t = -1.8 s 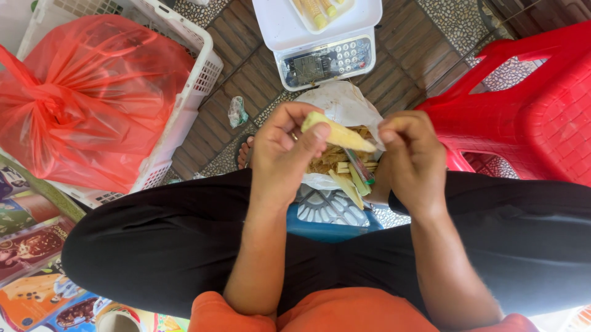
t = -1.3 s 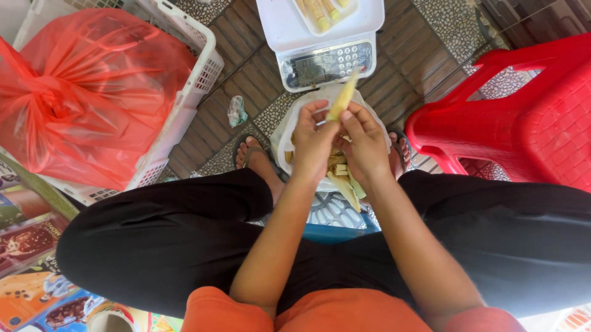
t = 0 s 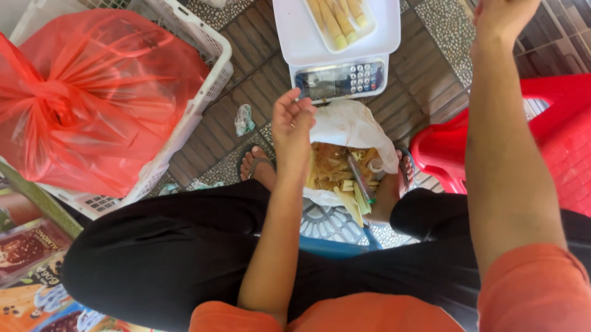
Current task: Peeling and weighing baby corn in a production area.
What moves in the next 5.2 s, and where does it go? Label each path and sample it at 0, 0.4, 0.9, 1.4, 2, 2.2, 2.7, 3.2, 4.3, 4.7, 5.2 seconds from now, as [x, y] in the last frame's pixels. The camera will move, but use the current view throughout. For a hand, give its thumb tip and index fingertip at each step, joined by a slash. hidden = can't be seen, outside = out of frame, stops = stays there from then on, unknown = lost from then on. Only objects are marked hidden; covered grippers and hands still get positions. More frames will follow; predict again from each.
baby corn with yellow-green stem: hidden hidden hidden hidden hidden hidden hidden hidden [349, 180] [357, 174] [346, 164]
utility knife with clear and green handle: [360, 180] [364, 191] [369, 188] [388, 178] [394, 172] [394, 172] [410, 170] [404, 177] [390, 173] [404, 214] [415, 205]
white plastic bag of corn and husks: [344, 155] [344, 155] [342, 165] [349, 169] [349, 169] [351, 168] [355, 161] [354, 164] [367, 197] stops
left hand: [309, 110]/[299, 93] [338, 166]/[337, 170] [312, 146]/[309, 146] [322, 169]/[317, 152] [334, 187]/[332, 163] [325, 180]/[326, 156] [358, 180]/[364, 157] [361, 154]/[359, 151] [347, 191]/[342, 172] [358, 174]/[352, 158] [319, 152]/[327, 140]

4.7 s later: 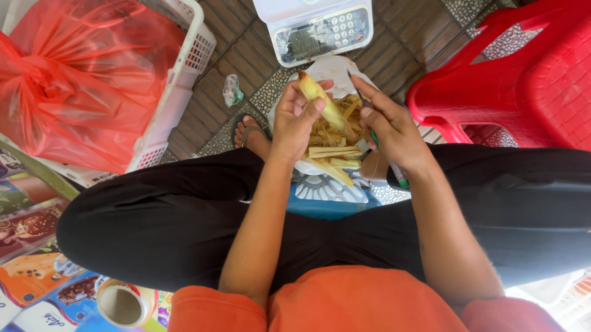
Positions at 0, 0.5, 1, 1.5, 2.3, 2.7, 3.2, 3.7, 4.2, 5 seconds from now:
baby corn with yellow-green stem: [324, 104] [311, 93] [330, 112] [315, 106] [316, 112] [313, 110] [315, 103] [311, 112] [314, 112] [316, 110]
utility knife with clear and green handle: [380, 145] [390, 134] [387, 116] [369, 166] [361, 156] [364, 159] [369, 149] [360, 166] [355, 160] [356, 158]
left hand: [324, 102]/[318, 89] [283, 85]/[291, 73] [320, 100]/[298, 67] [330, 110]/[326, 90] [328, 116]/[332, 98] [332, 115]/[330, 93] [315, 104]/[323, 84] [317, 113]/[318, 101] [322, 119]/[323, 103] [321, 119]/[322, 101]
right hand: [364, 110]/[356, 80] [372, 107]/[368, 86] [362, 115]/[365, 106] [349, 130]/[346, 98] [346, 113]/[346, 111] [345, 118]/[349, 110] [360, 122]/[349, 93] [341, 134]/[338, 97] [340, 126]/[339, 99] [342, 121]/[342, 87]

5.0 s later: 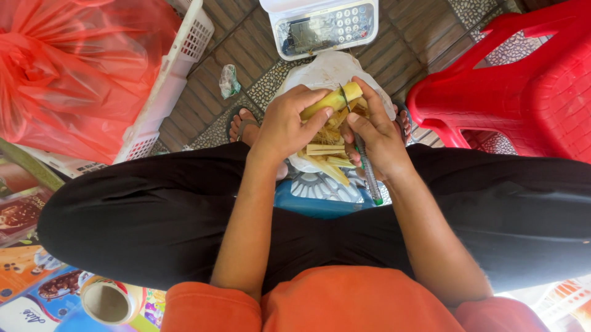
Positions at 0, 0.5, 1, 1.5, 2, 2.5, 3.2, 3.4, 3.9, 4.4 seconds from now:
baby corn with yellow-green stem: [325, 103] [331, 104] [333, 105] [338, 103] [326, 91] [310, 74] [328, 86] [330, 87] [305, 65] [338, 85]
utility knife with clear and green handle: [363, 155] [363, 153] [364, 151] [364, 152] [362, 155] [346, 175] [372, 150] [370, 152] [331, 134] [355, 153]
left hand: [330, 113]/[332, 95] [333, 117]/[335, 92] [335, 116]/[342, 95] [335, 111]/[340, 93] [324, 87]/[329, 71] [306, 74]/[310, 53] [323, 88]/[331, 74] [326, 88]/[333, 70] [298, 68]/[305, 51] [336, 98]/[335, 75]
right hand: [351, 116]/[353, 81] [354, 114]/[355, 85] [354, 113]/[358, 81] [354, 110]/[361, 80] [357, 111]/[352, 78] [326, 138]/[319, 118] [361, 102]/[356, 70] [359, 105]/[353, 75] [323, 136]/[327, 121] [348, 97]/[347, 93]

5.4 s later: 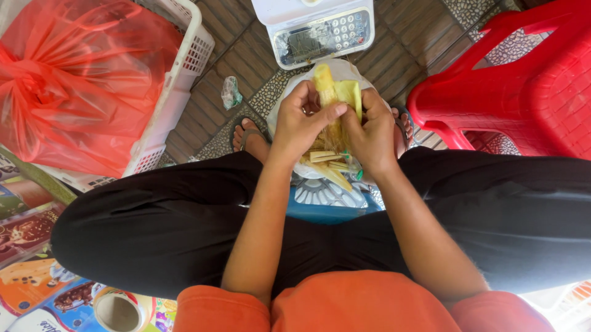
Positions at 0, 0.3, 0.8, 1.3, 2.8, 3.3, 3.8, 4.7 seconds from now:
baby corn with yellow-green stem: [329, 103] [331, 106] [310, 99] [368, 99] [352, 115] [347, 109] [355, 112] [364, 114]
yellow-green corn husk: [349, 100] [358, 109] [371, 117] [331, 152] stops
left hand: [339, 105]/[333, 94] [325, 98]/[329, 87] [309, 92]/[313, 78] [346, 110]/[343, 100] [346, 113]/[338, 92] [338, 104]/[332, 96] [325, 112]/[325, 111] [355, 128]/[350, 141]
right hand: [347, 105]/[349, 103] [354, 100]/[356, 84] [359, 115]/[357, 104] [358, 99]/[357, 95] [366, 103]/[364, 74] [344, 114]/[353, 95] [367, 95]/[357, 88] [376, 90]/[365, 87]

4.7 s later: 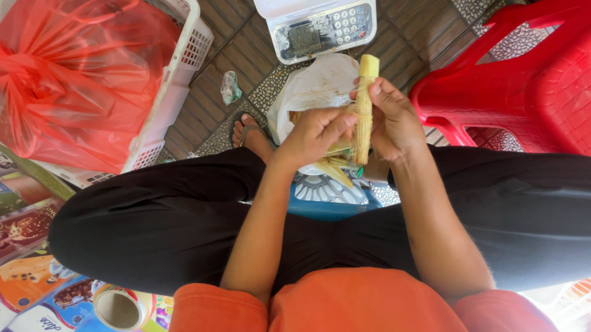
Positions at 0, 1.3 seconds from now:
left hand: [355, 124]/[350, 137] [305, 94]/[307, 103]
right hand: [376, 84]/[365, 81] [375, 89]/[345, 84]

